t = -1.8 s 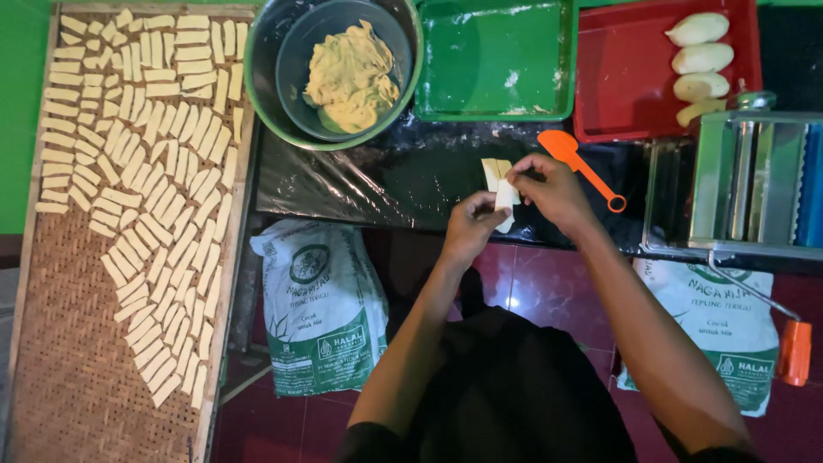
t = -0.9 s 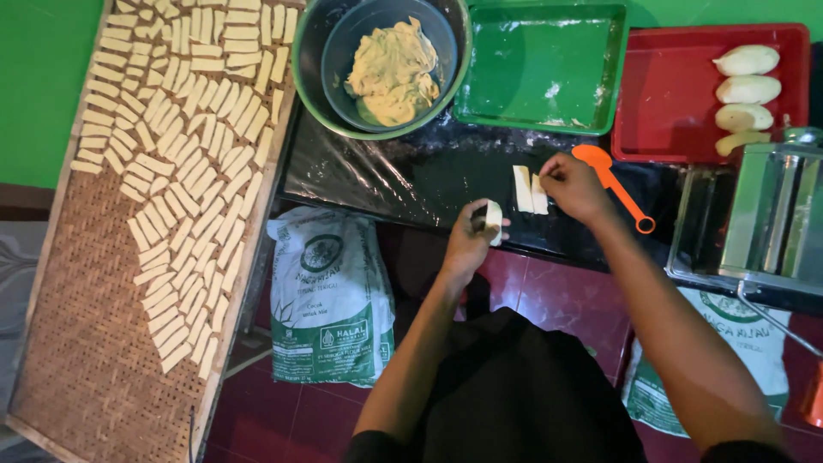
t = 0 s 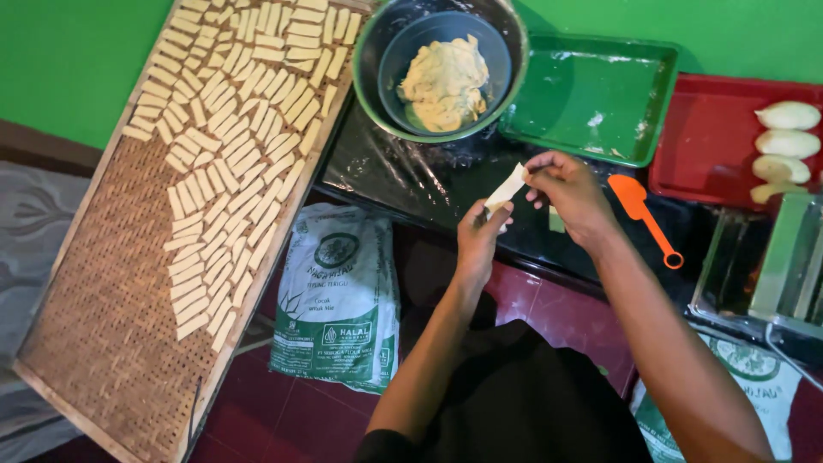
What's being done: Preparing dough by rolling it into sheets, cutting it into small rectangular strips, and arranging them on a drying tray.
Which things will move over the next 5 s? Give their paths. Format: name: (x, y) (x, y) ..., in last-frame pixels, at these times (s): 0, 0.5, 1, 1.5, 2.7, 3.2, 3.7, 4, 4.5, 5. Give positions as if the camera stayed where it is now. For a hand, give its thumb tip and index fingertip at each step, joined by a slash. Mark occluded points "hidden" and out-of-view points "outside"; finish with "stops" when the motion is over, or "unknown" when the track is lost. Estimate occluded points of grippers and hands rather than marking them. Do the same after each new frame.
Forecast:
pale dough strip: (505, 189) (436, 210) (305, 262) (182, 352) (145, 397) (140, 404) (128, 408) (116, 410) (98, 421) (81, 431)
left hand: (513, 206)/(507, 203) (444, 223)/(440, 221) (315, 265)/(320, 262) (207, 344)/(209, 344) (168, 390)/(172, 387) (169, 394)/(176, 390) (165, 394)/(172, 393) (163, 394)/(166, 394) (154, 401)/(152, 391) (178, 394)/(174, 382)
right hand: (529, 180)/(529, 167) (458, 193)/(459, 184) (322, 245)/(322, 238) (216, 333)/(212, 329) (200, 372)/(201, 370) (200, 374)/(202, 374) (192, 376)/(194, 375) (184, 365)/(179, 365) (193, 365)/(187, 369) (195, 374)/(194, 371)

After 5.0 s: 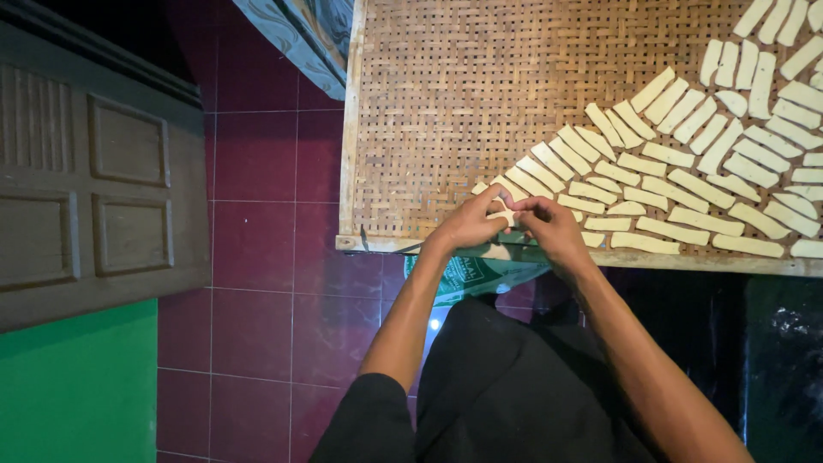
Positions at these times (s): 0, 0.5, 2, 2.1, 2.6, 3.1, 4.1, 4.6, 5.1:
pale dough strip: (503, 213) (482, 213) (481, 217) (480, 217) (480, 216) (478, 213) (476, 208) (475, 207) (488, 198)
left hand: (505, 226)/(511, 209) (482, 219)/(489, 208) (464, 205)/(468, 190) (464, 205)/(468, 190) (464, 206)/(468, 192) (457, 200)/(460, 195) (454, 202)/(461, 191) (455, 201)/(460, 192) (446, 198)/(453, 190)
right hand: (519, 218)/(515, 210) (505, 222)/(504, 214) (503, 227)/(507, 232) (501, 228)/(506, 233) (500, 232)/(505, 229) (492, 232)/(504, 231) (497, 224)/(505, 222) (495, 228)/(494, 223) (526, 233)/(521, 227)

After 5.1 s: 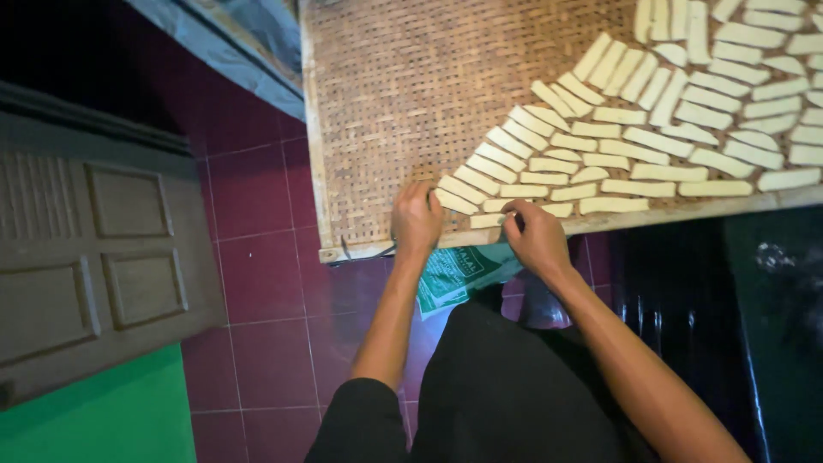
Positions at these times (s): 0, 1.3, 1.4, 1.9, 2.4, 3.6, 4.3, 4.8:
pale dough strip: hidden outside outside outside (801, 377) (638, 156) outside outside
left hand: (431, 198)/(437, 189) (771, 423)/(777, 422) (776, 427)/(780, 427) outside outside (637, 182)/(633, 168) (573, 9)/(572, 1) outside
right hand: (510, 219)/(504, 214) outside outside outside outside (673, 132)/(674, 122) outside outside

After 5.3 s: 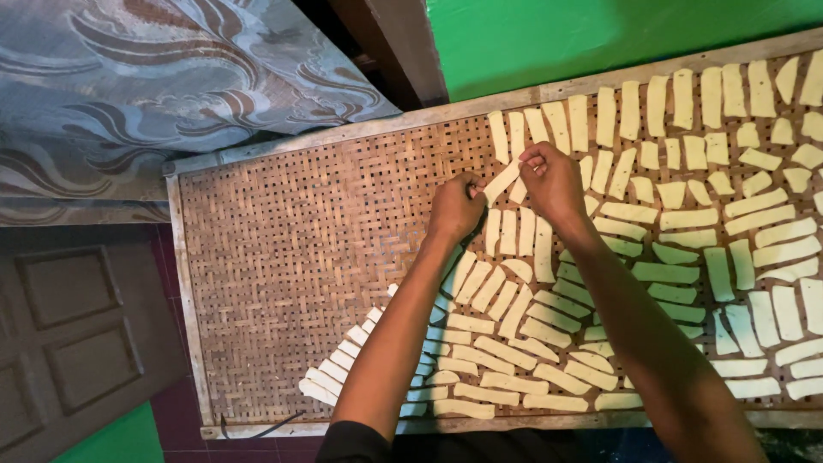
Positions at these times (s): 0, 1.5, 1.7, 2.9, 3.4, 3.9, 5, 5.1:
pale dough strip: (502, 181) (500, 148) (502, 152) (696, 139) stops
left hand: (480, 198)/(486, 188) (490, 172)/(492, 165) (494, 179)/(493, 176) outside outside outside outside outside
right hand: (525, 168)/(523, 162) (505, 121)/(502, 121) (506, 126)/(504, 120) outside outside outside outside outside

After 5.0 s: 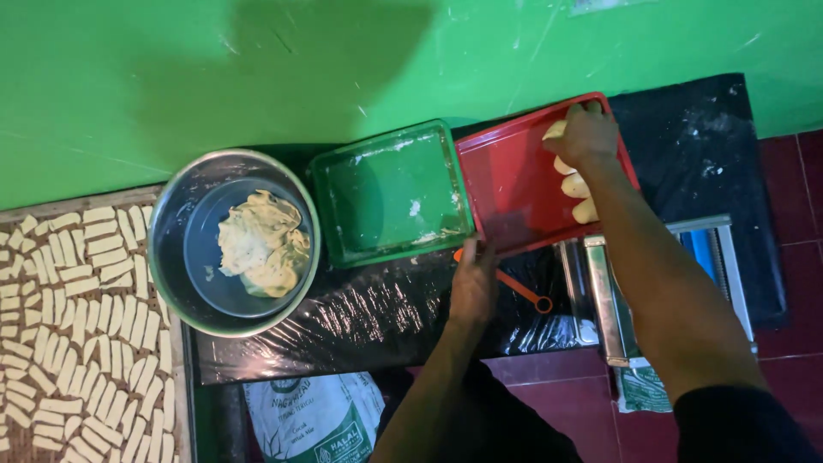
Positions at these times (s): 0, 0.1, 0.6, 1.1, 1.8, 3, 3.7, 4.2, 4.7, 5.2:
oval dough lump: (559, 131) (562, 127) (557, 140) (536, 157) (364, 414) outside outside outside outside outside
left hand: (498, 261)/(500, 242) (501, 261)/(500, 244) (498, 263)/(499, 250) (500, 274)/(494, 252) (329, 345)/(367, 306) outside/(302, 422) outside/(361, 422) outside/(350, 381) (320, 434)/(334, 343) (323, 405)/(345, 326)
right hand: (544, 144)/(575, 119) (548, 139)/(577, 121) (546, 159)/(550, 137) (553, 130)/(542, 129) (369, 386)/(380, 366) outside outside outside/(372, 450) outside/(394, 445) outside/(404, 440)

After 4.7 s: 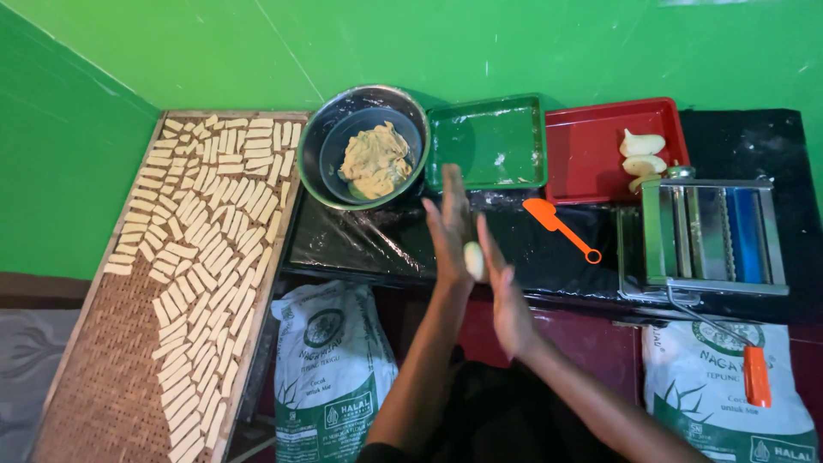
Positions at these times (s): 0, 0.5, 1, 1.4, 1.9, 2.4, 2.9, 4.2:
oval dough lump: (475, 261) (473, 266) (495, 268) (536, 262) (574, 261) (659, 223) (663, 223) (656, 231)
pasta machine crank with orange handle: (757, 376) (757, 376) (757, 376) (757, 376) (757, 376) (713, 380) (703, 371) (591, 361)
left hand: (428, 200)/(446, 163) (423, 206)/(448, 173) (454, 208)/(483, 180) (545, 267)/(541, 242) (579, 265)/(570, 253) (670, 238)/(654, 217) (670, 239)/(657, 213) (646, 255)/(654, 220)
right hand: (509, 268)/(477, 221) (494, 283)/(482, 229) (514, 281)/(507, 233) (580, 203)/(583, 172) (726, 305)/(764, 286) (698, 382)/(707, 399) (689, 376)/(696, 379) (575, 362)/(566, 364)

